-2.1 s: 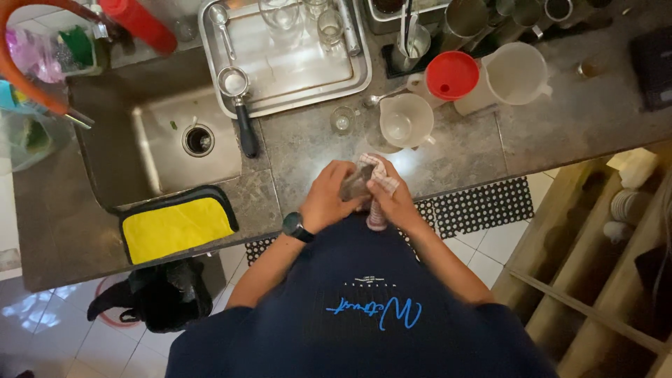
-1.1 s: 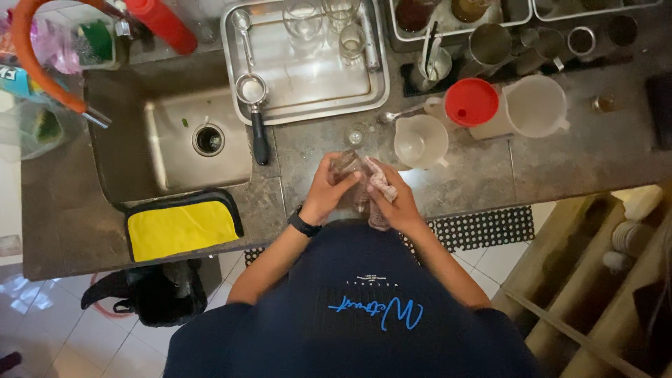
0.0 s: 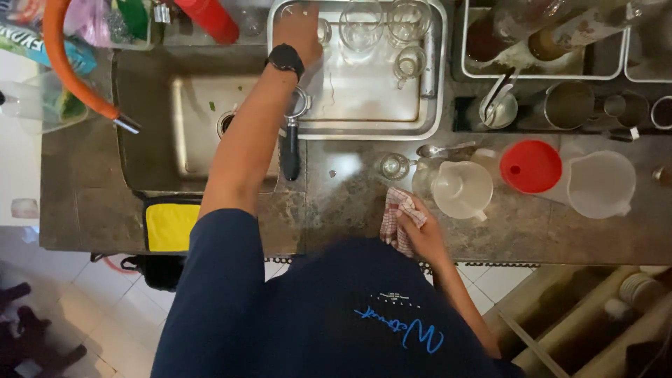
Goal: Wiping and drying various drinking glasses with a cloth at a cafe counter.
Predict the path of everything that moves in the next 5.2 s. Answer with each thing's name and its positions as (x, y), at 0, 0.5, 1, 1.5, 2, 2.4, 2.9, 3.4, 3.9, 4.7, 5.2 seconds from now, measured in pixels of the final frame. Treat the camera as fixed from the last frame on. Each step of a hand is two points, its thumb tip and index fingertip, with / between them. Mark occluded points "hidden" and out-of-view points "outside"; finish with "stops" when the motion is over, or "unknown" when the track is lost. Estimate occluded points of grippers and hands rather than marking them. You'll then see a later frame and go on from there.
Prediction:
small rounded clear glass: (393, 166) (393, 166) (393, 166) (394, 197) (395, 234) (371, 240) (365, 253) (355, 260) (375, 257) (396, 235) (406, 245)
red and white checkered cloth: (400, 218) (399, 217) (405, 224) (416, 247) (411, 259) (391, 280) (378, 278) (373, 289) (397, 284) (413, 280) (433, 288)
left hand: (307, 39)/(312, 7) (317, 43)/(321, 6) (362, 103)/(355, 69) (400, 188)/(417, 149) (397, 263)/(406, 219) (383, 265)/(371, 233) (370, 298)/(364, 252) (358, 299)/(355, 255) (382, 296)/(379, 252) (413, 258)/(400, 229) (423, 269)/(418, 238)
right hand: (398, 216)/(398, 194) (396, 215)/(397, 195) (407, 219)/(410, 207) (414, 248)/(416, 241) (422, 254)/(411, 247) (389, 260)/(391, 242) (377, 266)/(384, 248) (371, 277)/(373, 263) (393, 271)/(391, 256) (424, 266)/(421, 242) (445, 275)/(435, 244)

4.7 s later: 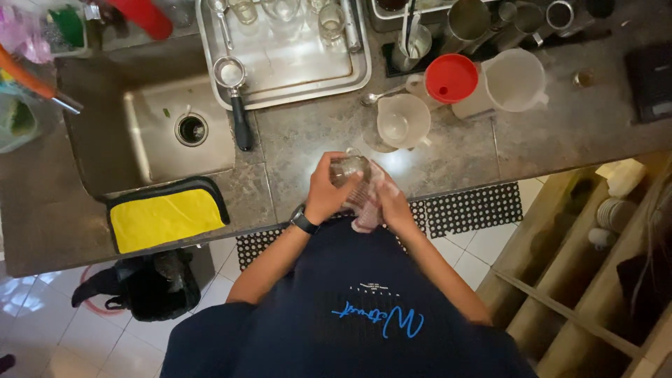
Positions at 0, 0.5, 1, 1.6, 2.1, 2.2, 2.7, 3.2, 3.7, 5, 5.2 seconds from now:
small rounded clear glass: (350, 171) (361, 175) (355, 174) (342, 186) (339, 183) (336, 185) (330, 196) (337, 206) (340, 200) (346, 196) (347, 187)
red and white checkered cloth: (369, 200) (383, 194) (382, 193) (371, 198) (368, 215) (368, 219) (374, 206) (355, 219) (356, 224) (367, 214) (368, 208)
left hand: (360, 173)/(346, 155) (373, 183)/(363, 158) (361, 179)/(352, 159) (352, 193)/(343, 171) (348, 192)/(333, 168) (348, 196)/(329, 171) (345, 207)/(331, 182) (351, 220)/(332, 207) (351, 210)/(330, 207) (359, 199)/(348, 172) (357, 201)/(343, 172)
right hand: (371, 178)/(371, 167) (387, 174)/(376, 155) (380, 184)/(373, 165) (359, 202)/(359, 180) (372, 189)/(369, 181) (373, 193)/(369, 187) (370, 200)/(377, 175) (364, 208)/(358, 180) (368, 203)/(360, 179) (371, 204)/(364, 176) (376, 189)/(369, 170)

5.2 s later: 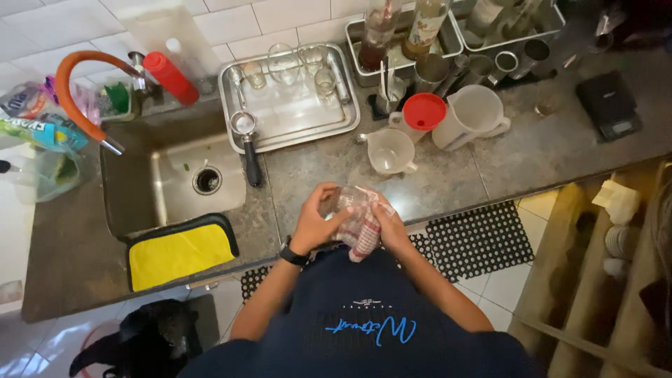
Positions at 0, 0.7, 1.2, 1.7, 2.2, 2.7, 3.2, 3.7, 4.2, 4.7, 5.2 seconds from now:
small rounded clear glass: (344, 203) (335, 199) (336, 201) (328, 199) (338, 202) (328, 202) (337, 208) (341, 210) (343, 216) (337, 211) (338, 208)
red and white checkered cloth: (365, 224) (360, 220) (363, 225) (361, 216) (379, 212) (360, 226) (367, 217) (364, 221) stops
left hand: (354, 211)/(340, 189) (349, 210)/(331, 186) (356, 211)/(333, 187) (347, 201)/(325, 182) (354, 209)/(329, 183) (348, 207)/(323, 188) (355, 216)/(333, 193) (359, 217)/(337, 195) (359, 229)/(344, 203) (350, 219)/(342, 194) (354, 224)/(337, 191)
right hand: (371, 203)/(365, 191) (356, 206)/(361, 188) (355, 207)/(361, 189) (357, 204)/(365, 194) (371, 201)/(380, 194) (365, 213)/(367, 208) (379, 224)/(369, 193) (360, 217)/(363, 196) (365, 223)/(365, 210) (370, 218)/(365, 207) (370, 212)/(365, 207)

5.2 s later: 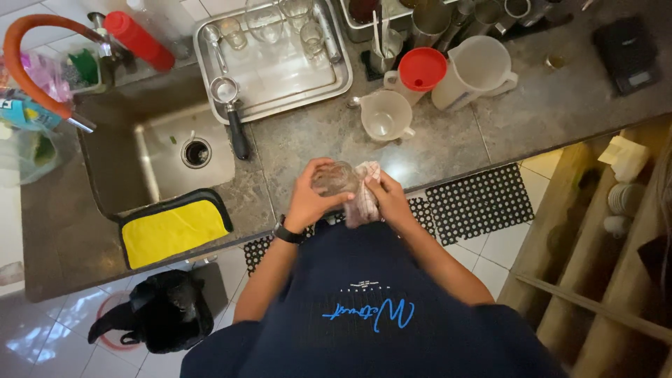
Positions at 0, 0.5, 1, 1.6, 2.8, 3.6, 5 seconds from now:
small rounded clear glass: (335, 180) (332, 175) (332, 175) (341, 182) (346, 183) (350, 184) (377, 155)
red and white checkered cloth: (363, 193) (364, 189) (367, 193) (376, 188) (371, 178) (376, 189) (412, 160)
left hand: (352, 196)/(333, 161) (349, 184)/(326, 159) (347, 186)/(324, 161) (359, 195)/(340, 161) (367, 198)/(347, 161) (364, 186)/(351, 165) (385, 152)/(375, 145)
right hand: (369, 182)/(364, 176) (361, 184)/(360, 174) (365, 188)/(360, 179) (375, 182)/(371, 165) (379, 188)/(383, 163) (374, 200)/(377, 176) (405, 169)/(402, 149)

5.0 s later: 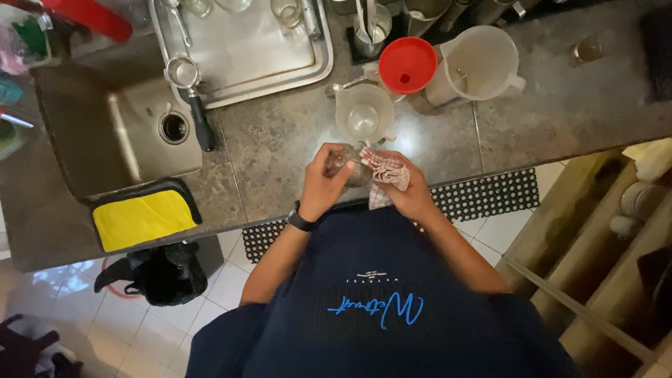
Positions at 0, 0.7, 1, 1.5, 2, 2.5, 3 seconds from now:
red and white checkered cloth: (384, 174) (382, 181) (386, 187) (382, 191) (376, 192) (385, 179) (393, 182)
left hand: (355, 163)/(346, 153) (349, 162)/(339, 160) (354, 171)/(338, 153) (368, 197)/(343, 162) (361, 176)/(331, 152) (360, 175)/(336, 167) (368, 175)/(346, 159)
right hand: (376, 183)/(375, 160) (378, 188)/(367, 166) (375, 193)/(372, 164) (380, 173)/(376, 171) (364, 198)/(365, 169) (378, 186)/(374, 160) (382, 189)/(384, 159)

